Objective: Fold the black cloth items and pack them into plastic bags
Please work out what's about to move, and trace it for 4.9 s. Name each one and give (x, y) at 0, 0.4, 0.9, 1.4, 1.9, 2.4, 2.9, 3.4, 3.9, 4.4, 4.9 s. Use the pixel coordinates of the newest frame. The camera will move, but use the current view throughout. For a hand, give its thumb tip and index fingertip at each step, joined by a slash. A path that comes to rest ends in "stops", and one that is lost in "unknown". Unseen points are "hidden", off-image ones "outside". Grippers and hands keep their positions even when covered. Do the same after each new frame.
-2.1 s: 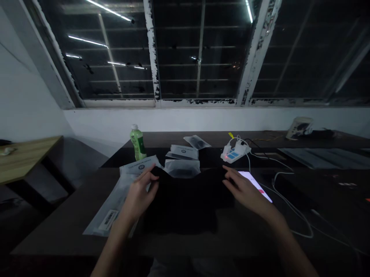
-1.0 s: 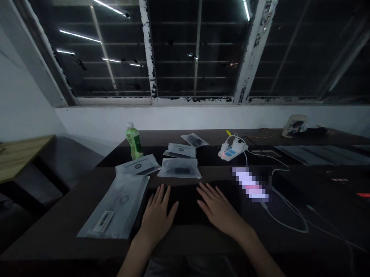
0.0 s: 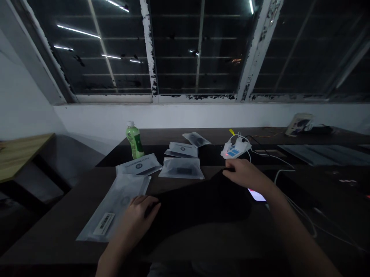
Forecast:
black cloth garment: (194, 205) (184, 211) (184, 211) (187, 210) (185, 202) (182, 214) (183, 211) (188, 215) (188, 215) (192, 211) (192, 212)
left hand: (157, 202)/(159, 201) (155, 210)/(156, 206) (157, 214)/(157, 205) (164, 224)/(166, 214) (167, 230)/(173, 220) (166, 210)/(168, 189) (163, 211)/(178, 203) (181, 208)/(179, 201) (140, 209)/(137, 207) (132, 218)/(136, 220) (128, 221)/(135, 220)
right hand: (227, 171)/(230, 174) (205, 170)/(204, 173) (206, 192)/(210, 193) (209, 185)/(207, 180) (180, 222)/(175, 212) (199, 212)/(194, 201) (197, 221)/(189, 212) (200, 216)/(194, 214) (194, 206)/(191, 196) (197, 196)/(192, 192) (197, 200)/(194, 194)

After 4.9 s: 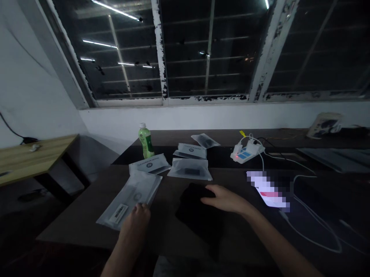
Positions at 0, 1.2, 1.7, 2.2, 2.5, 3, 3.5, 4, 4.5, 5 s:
black cloth garment: (198, 212) (201, 219) (201, 214) (203, 213) (202, 213) (204, 220) (202, 211) (201, 209) stops
frosted zip bag with barcode label: (132, 199) (197, 183) (199, 182) (198, 184) (195, 184) (194, 188) (195, 190) (199, 193) stops
left hand: (140, 214)/(145, 214) (178, 208)/(200, 189) (191, 200)/(198, 192) (187, 201)/(195, 205) (188, 202)/(194, 206) (194, 231)/(200, 203) (186, 214)/(198, 205) (186, 210)/(193, 203) (189, 207)/(196, 198) (181, 198)/(186, 199)
right hand: (204, 200)/(201, 194) (203, 201)/(196, 199) (201, 196)/(198, 191) (217, 198)/(214, 198) (215, 198)/(205, 196) (220, 237)/(203, 199) (218, 212)/(207, 210) (216, 221)/(208, 208) (222, 210)/(210, 206) (215, 230)/(207, 201)

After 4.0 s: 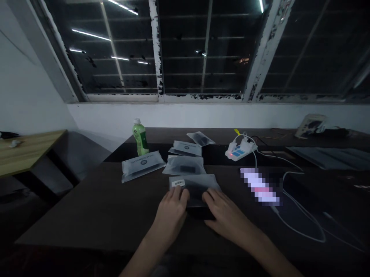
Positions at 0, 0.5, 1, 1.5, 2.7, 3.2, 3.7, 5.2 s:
black cloth garment: (196, 205) (197, 202) (195, 203) (195, 194) (191, 194) (189, 193) (184, 192) (183, 186)
frosted zip bag with barcode label: (194, 189) (194, 189) (195, 191) (194, 190) (194, 191) (189, 193) (182, 192) (179, 190)
left hand: (180, 207)/(188, 199) (184, 203)/(191, 195) (176, 194)/(181, 196) (180, 196)/(184, 199) (178, 206)/(185, 203) (166, 199)/(170, 199) (163, 203)/(158, 199) (198, 207)/(203, 197)
right hand: (211, 216)/(203, 203) (216, 205)/(204, 202) (209, 225)/(202, 197) (218, 202)/(207, 197) (203, 201)/(193, 191) (206, 206)/(208, 194) (219, 211)/(211, 203) (211, 213)/(205, 216)

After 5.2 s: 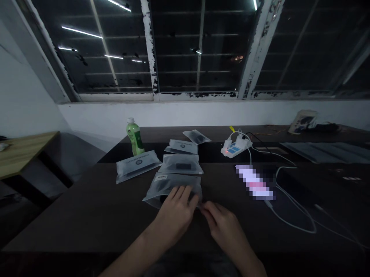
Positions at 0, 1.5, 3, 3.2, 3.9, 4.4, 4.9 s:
black cloth garment: (178, 185) (193, 190) stops
frosted zip bag with barcode label: (175, 189) (195, 190) (191, 192) stops
frosted zip bag with white label: (180, 165) (180, 165) (181, 157) (180, 155) (186, 155) (178, 157) (189, 153)
left hand: (193, 205)/(199, 195) (169, 201)/(171, 204) (162, 170)/(171, 162) (163, 167)/(170, 163) (189, 162)/(191, 152) (187, 164)/(190, 166) (165, 159)/(167, 160)
right hand: (206, 210)/(201, 214) (231, 202)/(228, 207) (203, 170)/(195, 165) (201, 166)/(196, 167) (201, 161)/(199, 164) (202, 165)/(201, 170) (213, 157)/(212, 161)

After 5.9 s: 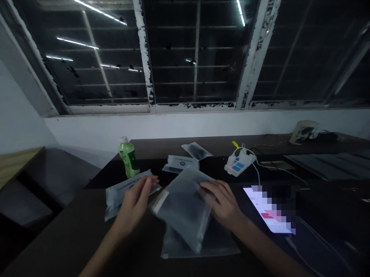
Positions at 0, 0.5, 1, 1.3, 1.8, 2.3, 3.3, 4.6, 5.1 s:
frosted zip bag with white label: (184, 206) (163, 228) (124, 240) (109, 245) stops
black cloth garment: (188, 205) (179, 223) (194, 221) (193, 226) (192, 227) (191, 229) (203, 234) (209, 229) (216, 251)
left hand: (147, 182)/(155, 181) (160, 200)/(158, 211) (109, 219)/(107, 212) (175, 236)/(174, 226) (167, 227)/(167, 214) (150, 219)/(151, 209) (163, 233)/(168, 230) (161, 225)/(162, 213) (146, 184)/(147, 186)
right hand: (206, 196)/(197, 192) (204, 223)/(188, 222) (209, 234)/(205, 232) (204, 227)/(205, 228) (213, 205)/(212, 211) (219, 210)/(232, 219) (237, 206)/(232, 185) (254, 196)/(253, 199) (263, 179)/(247, 178)

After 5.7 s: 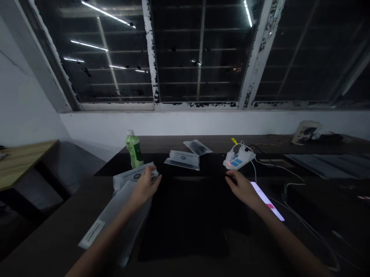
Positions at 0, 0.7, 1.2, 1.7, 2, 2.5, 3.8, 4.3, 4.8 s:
black cloth garment: (190, 215) (187, 204) (188, 205) stops
left hand: (161, 175)/(159, 170) (184, 201)/(182, 179) (183, 202)/(182, 182) unknown
right hand: (227, 177)/(226, 173) (193, 193)/(190, 182) (195, 195)/(192, 183) (195, 195)/(192, 183) unknown

